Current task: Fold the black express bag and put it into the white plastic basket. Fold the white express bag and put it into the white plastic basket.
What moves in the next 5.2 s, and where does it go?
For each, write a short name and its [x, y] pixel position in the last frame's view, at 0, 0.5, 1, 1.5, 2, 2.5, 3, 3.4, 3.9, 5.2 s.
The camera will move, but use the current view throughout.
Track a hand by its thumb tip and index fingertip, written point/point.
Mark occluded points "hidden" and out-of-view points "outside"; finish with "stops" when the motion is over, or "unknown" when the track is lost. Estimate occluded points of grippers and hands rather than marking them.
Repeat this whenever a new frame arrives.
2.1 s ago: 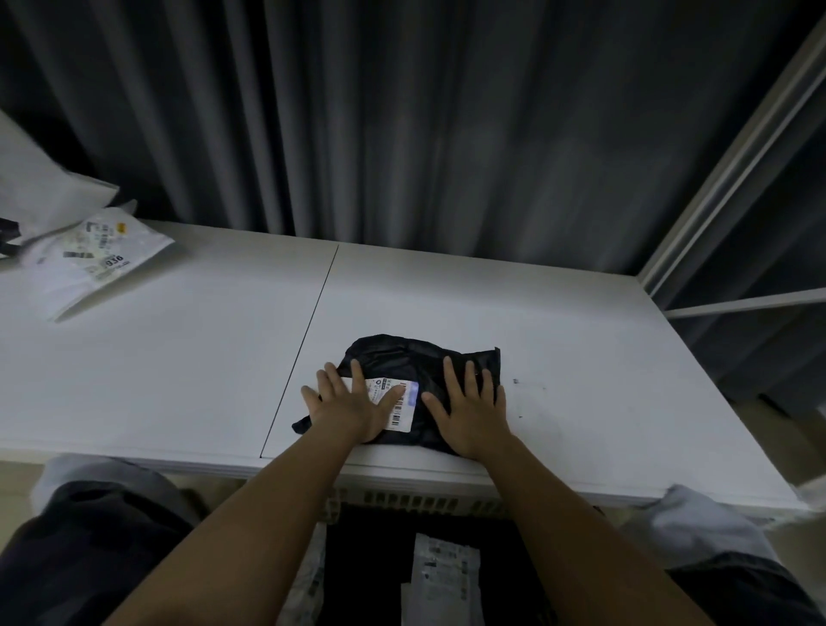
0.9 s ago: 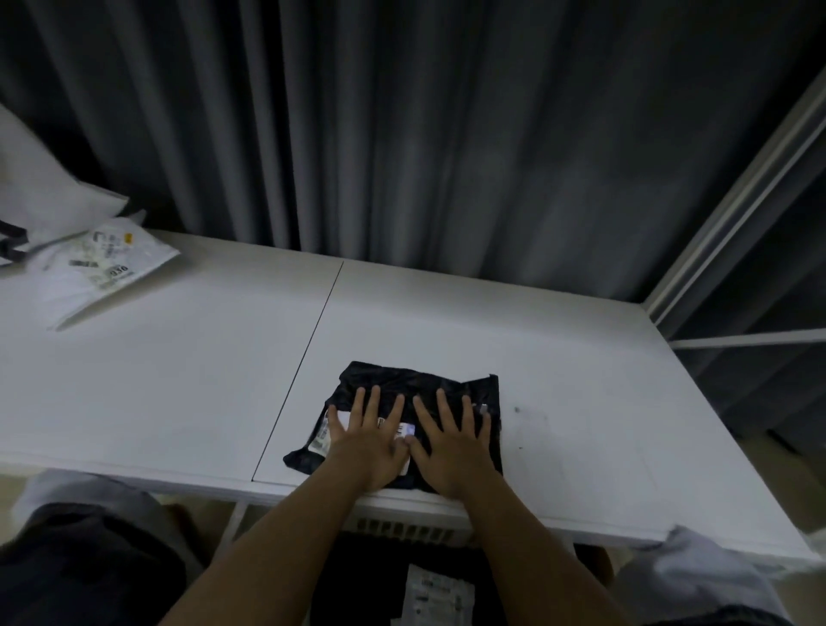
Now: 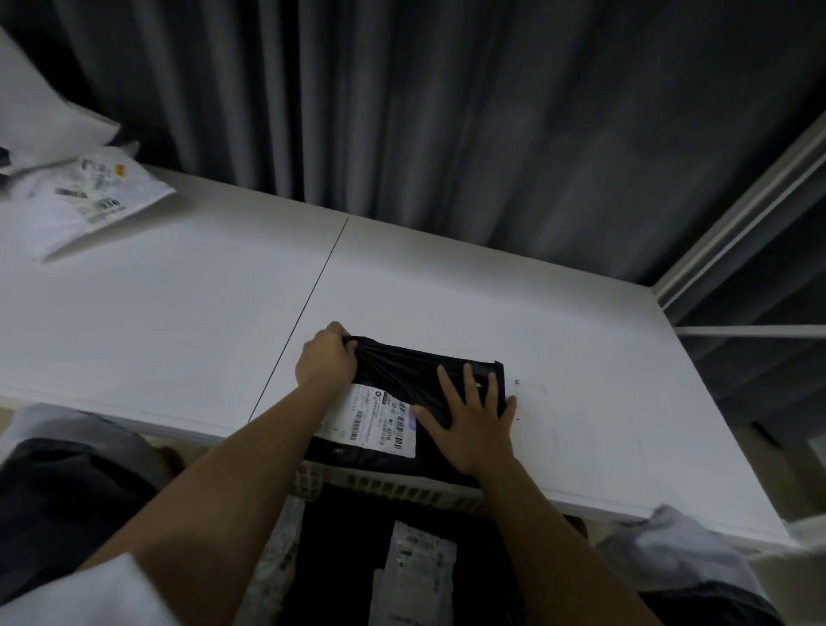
black express bag: [408, 408] [409, 406] [409, 409] [407, 412] [391, 463] [417, 561] outside [429, 587] stops
small white express bag with yellow sticker: [88, 199] [88, 199] [88, 199] [88, 199] [88, 199] [88, 199] [88, 199] [88, 199] [88, 199] [218, 269]
left hand: [348, 336]/[343, 340] [398, 371]/[397, 334] [411, 407]/[408, 359] [406, 406]/[408, 365] [392, 443]/[391, 387] [369, 552]/[350, 521] [397, 616]/[390, 573] [353, 474]/[343, 486] [28, 283]/[38, 270] [195, 301]/[197, 287]
right hand: [415, 408]/[441, 364] [414, 402]/[438, 363] [409, 420]/[432, 373] [409, 421]/[429, 377] [424, 422]/[437, 406] [452, 612]/[450, 582] outside/[510, 592] [384, 508]/[388, 509] [111, 292]/[111, 277] [241, 259]/[277, 252]

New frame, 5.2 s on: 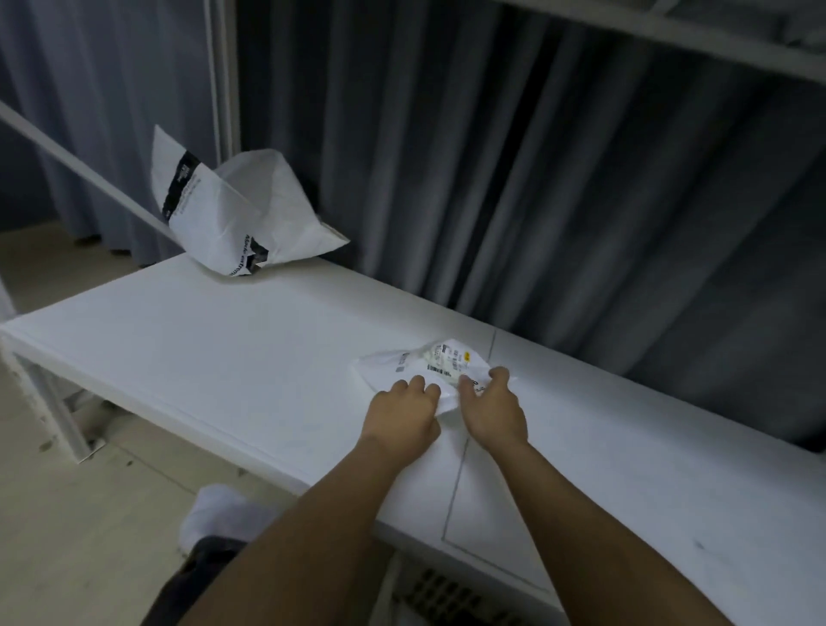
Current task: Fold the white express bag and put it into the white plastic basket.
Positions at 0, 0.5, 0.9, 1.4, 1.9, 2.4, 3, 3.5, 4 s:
small white express bag with yellow sticker: [429, 376] [576, 533] [602, 558] [586, 553] [579, 541] [584, 541] [584, 544] [577, 543] [576, 545]
left hand: [430, 409]/[426, 395] [602, 539]/[582, 501] [640, 582]/[612, 502] [601, 562]/[583, 501] [577, 521]/[575, 474] [590, 529]/[573, 473] [584, 532]/[567, 476] [573, 528]/[560, 480] [569, 525]/[554, 481]
right hand: [466, 376]/[488, 372] [643, 545]/[638, 521] [673, 562]/[666, 528] [604, 552]/[597, 495] [584, 526]/[588, 486] [592, 526]/[578, 475] [587, 529]/[572, 481] [572, 523]/[565, 483] [571, 517]/[566, 478]

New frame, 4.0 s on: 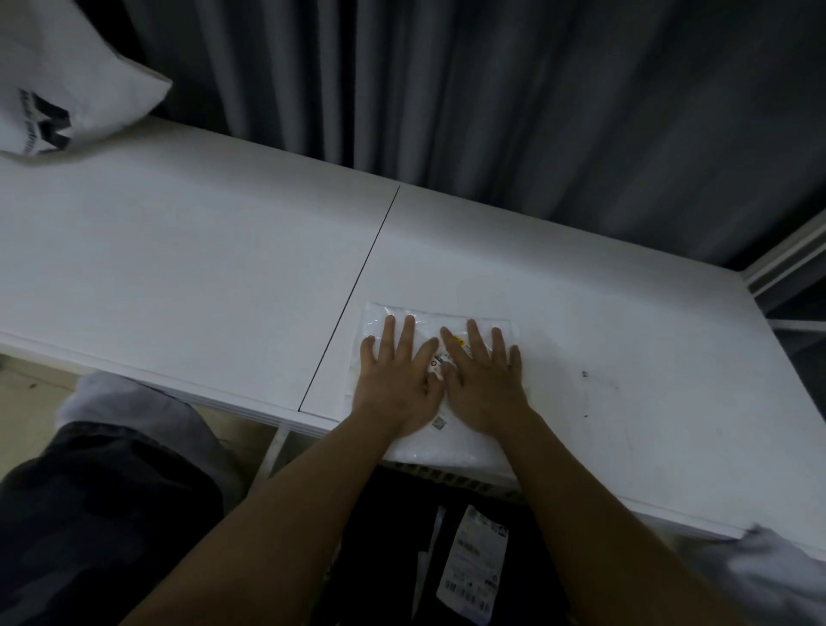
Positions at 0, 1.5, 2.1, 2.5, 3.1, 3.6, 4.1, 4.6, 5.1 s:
small white express bag with yellow sticker: [438, 386] [489, 575] [492, 584] stops
large white express bag with black logo: [62, 80] [62, 80] [62, 80] [62, 80] [68, 56] [93, 81] [264, 171] [427, 263] [482, 261]
left hand: [438, 368]/[432, 330] [433, 550]/[421, 501] [415, 466]/[396, 467] [139, 274]/[139, 265] outside outside outside [66, 219]/[110, 191] [283, 359]/[305, 325]
right hand: [445, 361]/[446, 325] [564, 602]/[549, 561] [456, 481]/[444, 463] [219, 274]/[206, 263] outside outside [129, 187]/[100, 73] [456, 344]/[513, 191] [663, 448]/[701, 331]

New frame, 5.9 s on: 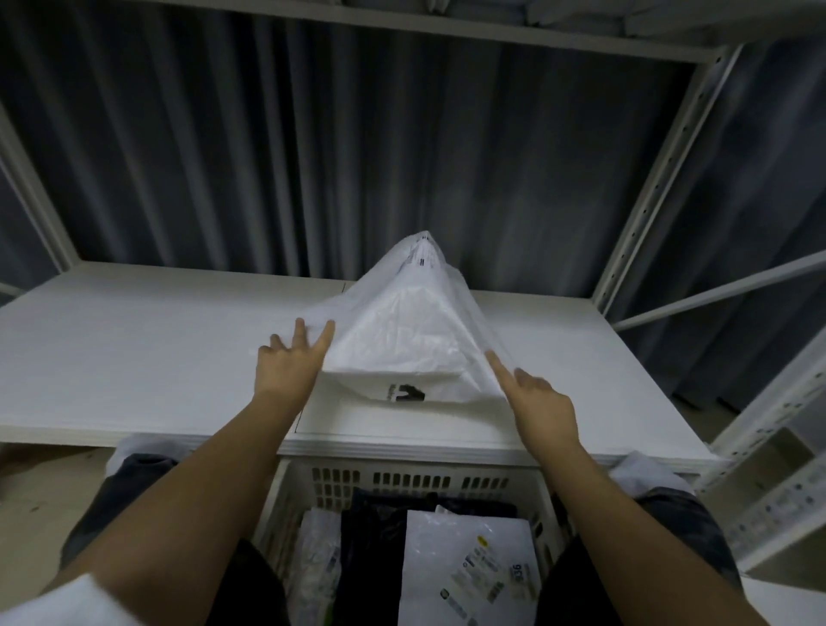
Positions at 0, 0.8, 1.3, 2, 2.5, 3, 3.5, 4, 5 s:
large white express bag with black logo: [407, 330] [402, 365] [395, 384] [399, 405] [396, 406] stops
left hand: [289, 376]/[325, 316] [313, 414]/[341, 362] [386, 375]/[381, 325] [391, 407]/[377, 343] [397, 392]/[372, 348] [397, 399]/[372, 356] [397, 400]/[371, 359] [397, 403]/[371, 362] [391, 398]/[373, 368]
right hand: [533, 429]/[498, 367] [393, 361]/[409, 314] [385, 417]/[395, 372] [386, 396]/[397, 352] [406, 373]/[416, 342] [403, 382]/[415, 352] [405, 383]/[414, 355] [404, 386]/[414, 359] [401, 411]/[410, 373]

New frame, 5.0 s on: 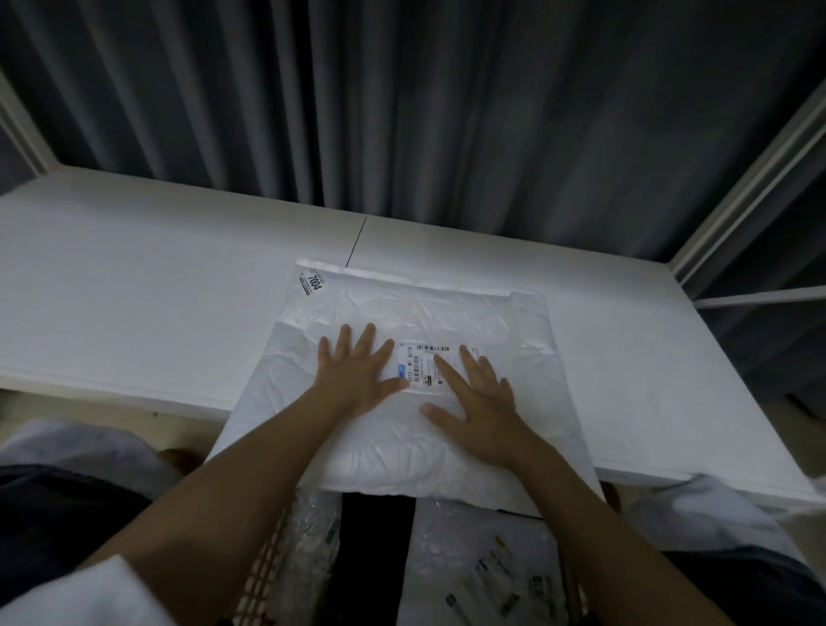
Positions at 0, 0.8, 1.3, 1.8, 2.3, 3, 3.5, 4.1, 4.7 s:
large white express bag with black logo: [413, 385] [425, 371] [430, 359] [429, 355] [413, 367] [453, 366] [455, 358] [459, 367] [456, 372]
left hand: [409, 379]/[390, 336] [357, 443]/[387, 386] [407, 408]/[374, 351] [405, 404]/[374, 354] [398, 369]/[386, 349] [394, 403]/[366, 350] [403, 409]/[373, 356] [393, 411]/[370, 362] [415, 397]/[388, 342]
right hand: [422, 406]/[437, 353] [471, 475]/[458, 396] [445, 409]/[481, 368] [445, 412]/[479, 372] [452, 396]/[449, 374] [427, 420]/[433, 394] [460, 426]/[491, 373] [481, 423]/[494, 393] [498, 415]/[528, 368]

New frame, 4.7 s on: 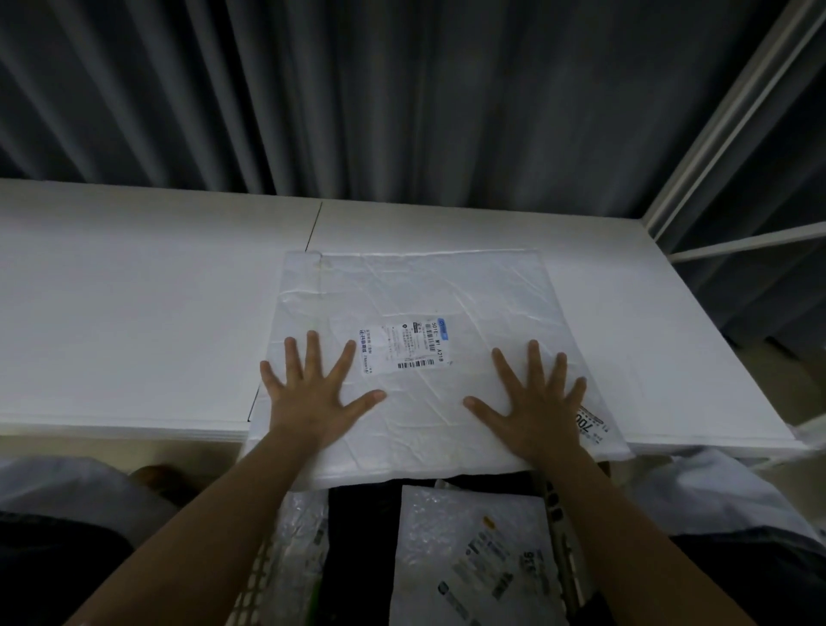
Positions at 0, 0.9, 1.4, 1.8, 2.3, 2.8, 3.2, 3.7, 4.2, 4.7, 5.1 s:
large white express bag with black logo: [423, 359] [421, 373] [425, 367] [424, 367] [427, 363] [425, 345] [421, 350] [416, 514] [415, 585] [411, 595] [410, 591]
left hand: [381, 390]/[350, 335] [397, 349]/[359, 283] [402, 338]/[370, 287] [403, 340]/[371, 288] [413, 409]/[382, 337] [410, 377]/[378, 324] [290, 349]/[267, 331] [251, 498]/[232, 435] [246, 615]/[245, 524] [324, 614]/[324, 526] outside/[373, 552]
right hand: [469, 399]/[499, 346] [452, 335]/[487, 285] [443, 329]/[473, 285] [441, 331]/[471, 289] [423, 414]/[447, 347] [430, 382]/[451, 339] [541, 367]/[565, 341] [562, 533]/[596, 486] [549, 618]/[573, 564] outside/[477, 532] outside/[436, 540]

